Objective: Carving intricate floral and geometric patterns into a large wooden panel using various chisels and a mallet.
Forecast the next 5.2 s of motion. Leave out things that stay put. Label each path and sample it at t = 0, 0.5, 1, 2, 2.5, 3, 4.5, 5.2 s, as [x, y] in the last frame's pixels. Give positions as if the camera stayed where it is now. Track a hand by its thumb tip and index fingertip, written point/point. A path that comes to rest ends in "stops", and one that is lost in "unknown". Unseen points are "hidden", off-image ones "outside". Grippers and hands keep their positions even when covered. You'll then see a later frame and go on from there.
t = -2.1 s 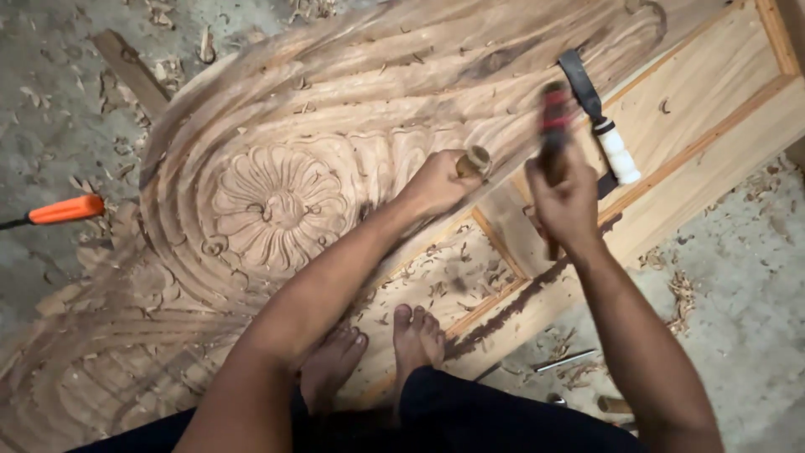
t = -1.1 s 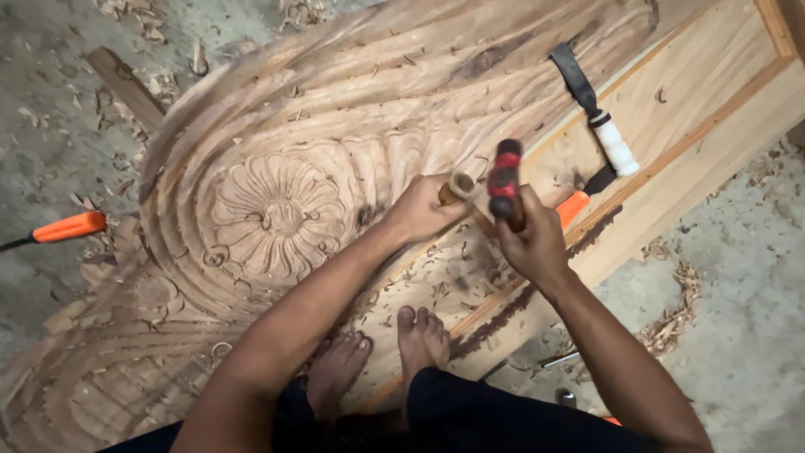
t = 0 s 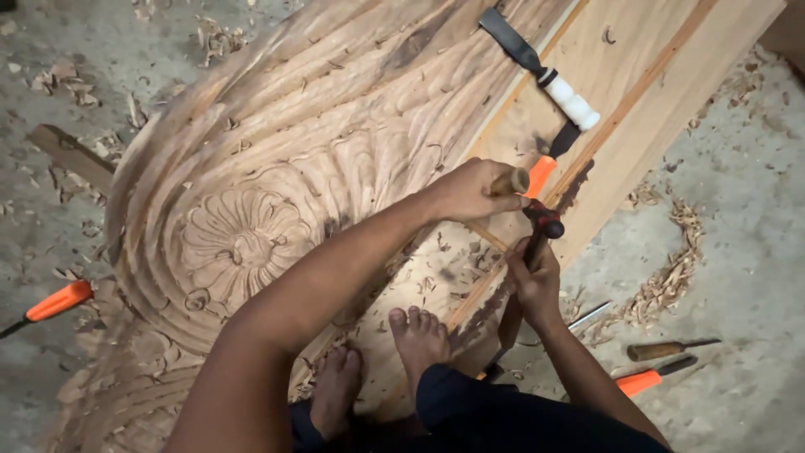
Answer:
red-headed hammer with wooden handle: [532, 254] [559, 251] [592, 202] [585, 160] [514, 192] [557, 155] [544, 187] [536, 204]
long narrow chisel with wooden handle: [491, 187] [500, 190] [491, 182] [460, 167] [456, 168] [456, 169] [452, 190] [453, 197]
left hand: [524, 206]/[519, 192] [525, 208]/[510, 196] [508, 190]/[502, 185] [478, 175]/[476, 169] [476, 176]/[467, 176] [474, 175]/[468, 174] [469, 194]/[460, 196] [467, 204]/[463, 206]
right hand: [509, 252]/[517, 253] [535, 245]/[544, 242] [545, 198]/[557, 191] [533, 170]/[543, 154] [508, 188]/[514, 176] [524, 167]/[537, 155] [505, 183]/[515, 180] [508, 206]/[521, 204]

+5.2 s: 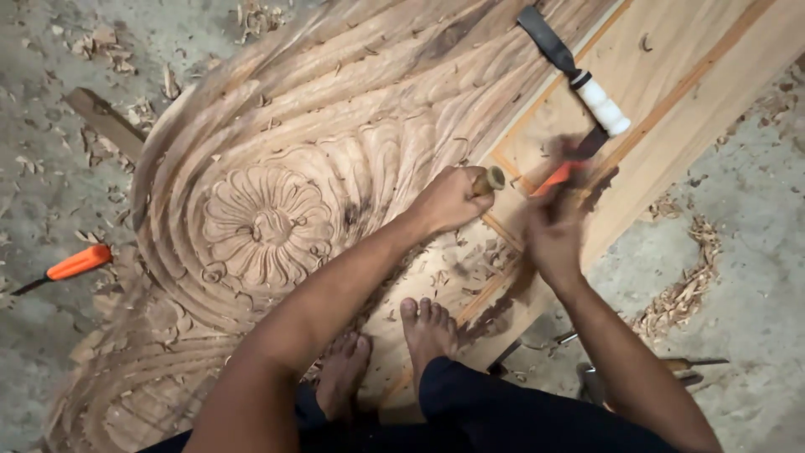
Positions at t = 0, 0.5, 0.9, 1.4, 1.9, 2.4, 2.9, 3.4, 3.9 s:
red-headed hammer with wooden handle: [557, 201] [538, 215] [548, 224] [509, 239] [490, 264] [454, 277] stops
long narrow chisel with wooden handle: [472, 190] [464, 199] [464, 205] [456, 220] [299, 188] [165, 211] [165, 213] [190, 187] [204, 181]
left hand: [486, 198]/[482, 200] [484, 205]/[476, 202] [483, 216]/[475, 208] [477, 232]/[472, 222] [376, 195]/[366, 188] [234, 265]/[239, 240] [231, 262]/[235, 243] [242, 245]/[248, 224] [247, 230]/[255, 217]
right hand: [529, 202]/[542, 200] [521, 214]/[528, 208] [517, 227]/[524, 223] [501, 239]/[509, 231] [477, 264]/[488, 242] [409, 256]/[405, 224] [403, 221]/[391, 213] [435, 175]/[426, 147] [438, 182]/[431, 159]

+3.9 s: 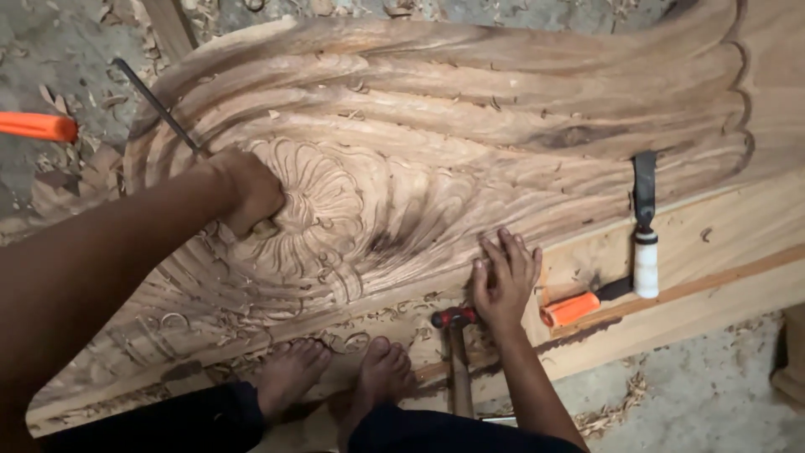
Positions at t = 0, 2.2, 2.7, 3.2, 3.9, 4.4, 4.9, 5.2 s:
red-headed hammer with wooden handle: [458, 359] [458, 359] [458, 359] [458, 359] [458, 359] [458, 359] [458, 359] [461, 376]
long narrow chisel with wooden handle: [201, 154] hidden hidden hidden [317, 124] [325, 125] [311, 122] [336, 143]
wide chisel with white handle: [645, 234] [645, 234] [645, 234] [625, 239] [670, 220] [713, 244] stops
left hand: [240, 238]/[252, 217] [166, 238]/[162, 210] unknown
right hand: [477, 261]/[483, 237] [511, 203]/[520, 181] [558, 216]/[567, 196] [605, 246]/[647, 220] [629, 196]/[636, 204] [517, 191]/[556, 174] [482, 258]/[501, 237] [423, 357]/[437, 334]

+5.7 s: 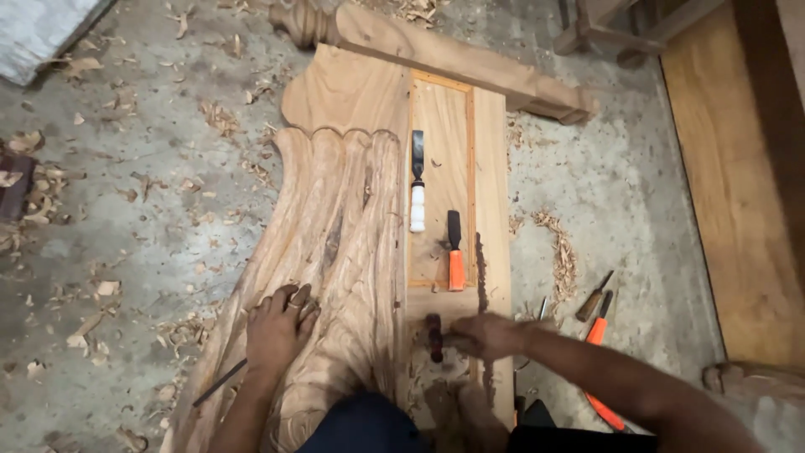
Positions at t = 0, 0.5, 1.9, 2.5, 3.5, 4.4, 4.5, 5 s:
red-headed hammer with wooden handle: [484, 336] [576, 212] [528, 159] stops
long narrow chisel with wooden handle: [252, 359] [282, 338] [325, 323] stops
wide chisel with white handle: [418, 184] [418, 184] [481, 167] [487, 152] [450, 77] [435, 73] stops
left hand: [315, 315]/[307, 288] [318, 337]/[313, 299] [415, 277]/[376, 212] [428, 280]/[382, 220] [428, 285]/[390, 223] [419, 269]/[390, 218] [406, 264]/[390, 217] [405, 190]/[397, 157]
right hand: [458, 352]/[449, 338] [545, 234]/[541, 220] [479, 187]/[461, 169] [471, 171]/[468, 152] [434, 100]/[433, 79] [427, 98]/[425, 77] [425, 98]/[425, 77] [432, 97]/[432, 78]

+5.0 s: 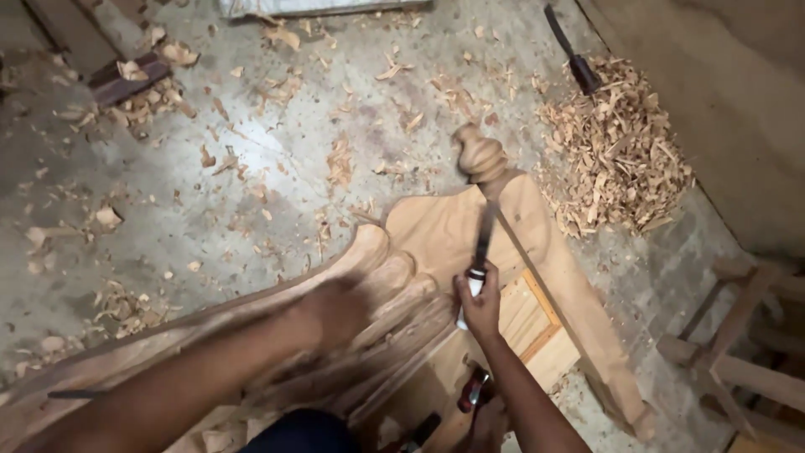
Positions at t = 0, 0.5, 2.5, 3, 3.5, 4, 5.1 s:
wide chisel with white handle: [477, 272] [380, 188] [329, 204] [334, 207] [337, 198] [341, 207] [442, 339]
left hand: [357, 327]/[382, 292] [409, 199]/[408, 189] [338, 191]/[333, 195] [343, 191]/[337, 195] [348, 188]/[345, 197] [353, 192]/[348, 199] [429, 331]/[431, 316]
right hand: [460, 277]/[476, 263] [450, 224]/[441, 197] unknown

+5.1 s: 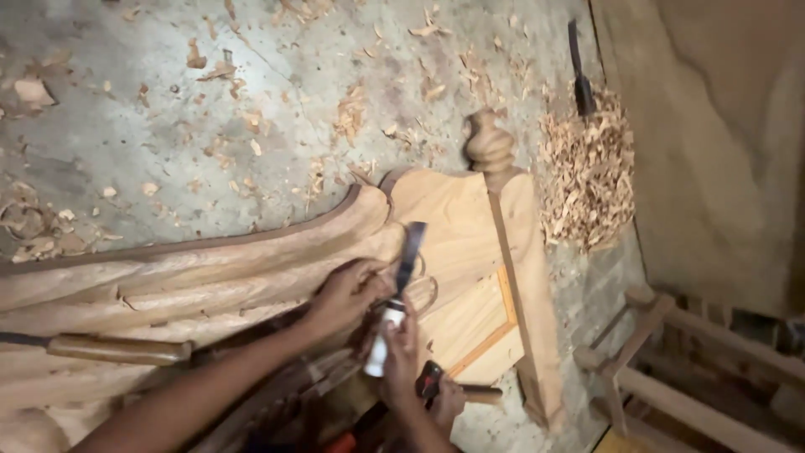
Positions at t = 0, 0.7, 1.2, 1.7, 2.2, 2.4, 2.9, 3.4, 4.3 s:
wide chisel with white handle: [395, 303] [372, 307] [373, 306] [367, 314] [378, 299] [378, 300] [364, 309] [360, 311] [356, 310]
left hand: [389, 286]/[393, 271] [376, 267]/[382, 288] [378, 261]/[382, 282] [374, 263]/[377, 286] [377, 258]/[383, 279] [375, 257]/[381, 275] [370, 267]/[373, 290] stops
right hand: [388, 322]/[403, 294] [366, 324]/[381, 295] [365, 319]/[380, 291] [397, 325]/[399, 307] [403, 348]/[403, 316] [378, 334]/[392, 299] [351, 341]/[377, 304] [346, 339]/[374, 304] [339, 339]/[366, 305]

